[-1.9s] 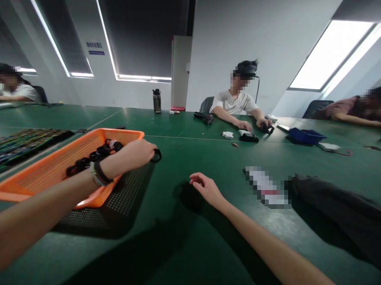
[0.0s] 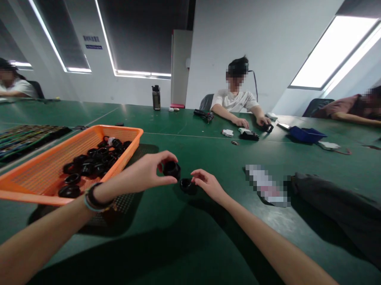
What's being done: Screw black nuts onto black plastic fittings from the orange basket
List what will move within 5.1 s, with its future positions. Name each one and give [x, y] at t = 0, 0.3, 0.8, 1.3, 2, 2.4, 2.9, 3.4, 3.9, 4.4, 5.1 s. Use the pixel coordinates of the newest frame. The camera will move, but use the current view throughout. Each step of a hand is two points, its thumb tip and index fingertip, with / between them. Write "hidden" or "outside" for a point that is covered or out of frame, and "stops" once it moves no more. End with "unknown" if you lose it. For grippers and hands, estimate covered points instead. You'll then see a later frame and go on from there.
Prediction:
black plastic nut: [186, 185] [190, 185] [190, 172] [192, 168] [189, 175] stops
black threaded plastic fitting: [171, 169] [170, 178] [173, 169] [171, 160] [182, 174] stops
left hand: [176, 179]/[177, 162] [175, 183]/[175, 174] [178, 176]/[179, 167] [169, 158]/[169, 155] [182, 179]/[183, 166] [183, 181]/[184, 170] stops
right hand: [195, 180]/[191, 177] [188, 196]/[186, 178] [189, 177]/[189, 169] [190, 174]/[191, 165] [189, 182]/[189, 171] [188, 183]/[186, 171] [188, 184]/[184, 170] [189, 185]/[186, 173] [189, 185]/[186, 173] [190, 184]/[185, 171] [190, 183]/[187, 173]

